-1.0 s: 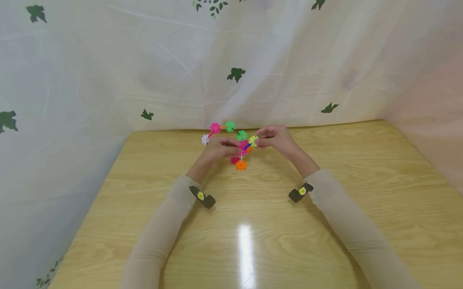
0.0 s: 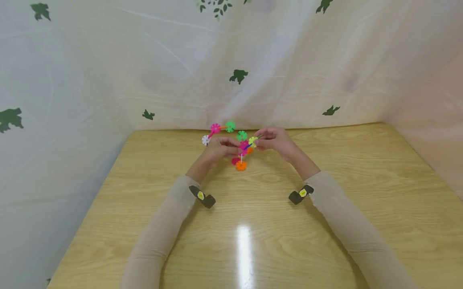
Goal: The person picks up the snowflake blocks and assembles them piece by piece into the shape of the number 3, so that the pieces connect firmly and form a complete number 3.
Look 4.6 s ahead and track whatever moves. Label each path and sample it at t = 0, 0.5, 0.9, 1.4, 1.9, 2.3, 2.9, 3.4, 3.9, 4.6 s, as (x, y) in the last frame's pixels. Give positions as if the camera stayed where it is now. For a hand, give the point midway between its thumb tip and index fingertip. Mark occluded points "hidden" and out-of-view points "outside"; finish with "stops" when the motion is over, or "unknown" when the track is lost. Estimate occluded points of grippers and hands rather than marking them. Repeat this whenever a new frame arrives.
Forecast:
orange snowflake block: (250, 150) (250, 150) (250, 150) (248, 150) (249, 150) (256, 150) (258, 137) stops
right hand: (256, 139) (256, 143) (253, 149) (250, 151) (252, 151) (258, 148) (260, 137) stops

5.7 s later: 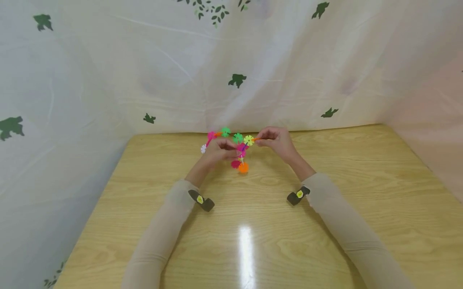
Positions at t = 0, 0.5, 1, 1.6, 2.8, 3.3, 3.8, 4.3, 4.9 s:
multicolored snowflake block assembly: (240, 147) (240, 154) (236, 161) (228, 161) (232, 162) stops
orange snowflake block: (255, 140) (256, 143) (248, 146) (237, 146) (241, 147) (244, 147) stops
pink snowflake block: (235, 165) (235, 165) (235, 165) (235, 165) (257, 158) (256, 139) stops
right hand: (256, 141) (256, 143) (251, 147) (243, 152) (258, 155) (256, 139) stops

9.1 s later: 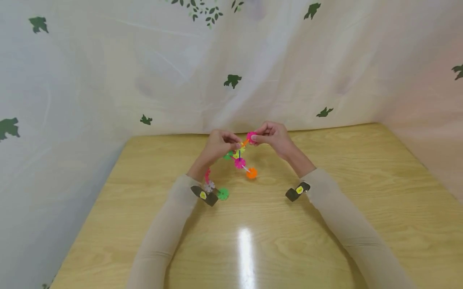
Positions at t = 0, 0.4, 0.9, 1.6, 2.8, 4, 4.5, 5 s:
multicolored snowflake block assembly: (234, 161) (234, 161) (235, 157) (246, 168) (235, 168) stops
orange snowflake block: (245, 144) (246, 146) (245, 140) (249, 148) (236, 148) stops
pink snowflake block: (252, 138) (252, 140) (251, 135) (250, 140) (237, 141) stops
green snowflake block: hidden hidden hidden hidden (256, 140) (257, 139) (247, 137) (246, 138)
left hand: (242, 145) (243, 147) (241, 139) (246, 145) (234, 139) stops

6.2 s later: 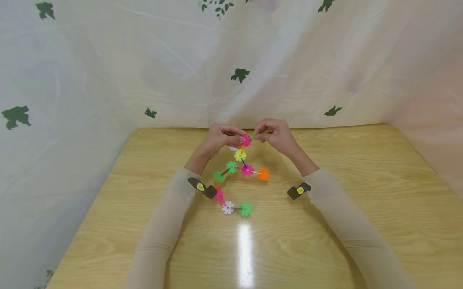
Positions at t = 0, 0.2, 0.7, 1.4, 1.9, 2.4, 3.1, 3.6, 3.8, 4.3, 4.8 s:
orange snowflake block: (243, 149) (243, 148) (240, 150) (234, 149) (234, 149) (236, 149) stops
yellow snowflake block: (241, 152) (241, 152) (241, 152) (241, 152) (240, 152) (248, 156) (256, 131) (253, 134) stops
right hand: (255, 135) (255, 135) (252, 138) (250, 148) (244, 152) (249, 154) (258, 129) (256, 131) stops

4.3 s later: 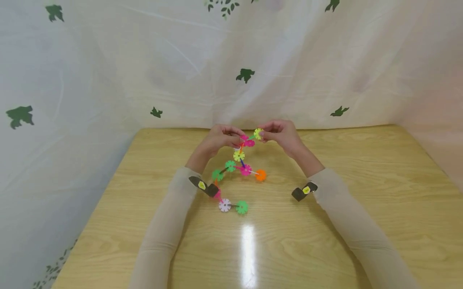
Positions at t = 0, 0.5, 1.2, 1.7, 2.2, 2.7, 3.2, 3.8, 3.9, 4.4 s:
multicolored snowflake block assembly: (237, 169) (239, 168) (251, 177) (248, 179) stops
orange snowflake block: (241, 149) (243, 149) (246, 158) (242, 160) stops
pink snowflake block: (244, 140) (245, 141) (245, 150) (241, 152) stops
green snowflake block: (252, 137) (251, 138) (249, 144) (246, 146) stops
yellow snowflake block: (258, 134) (257, 134) (253, 138) (250, 139) stops
pink snowflake block: (250, 144) (250, 144) (250, 144) (250, 144) (250, 144) (250, 144) (255, 148) (260, 139) stops
right hand: (260, 131) (259, 131) (256, 133) (255, 135) (257, 138) (254, 145) (256, 149) (260, 139) stops

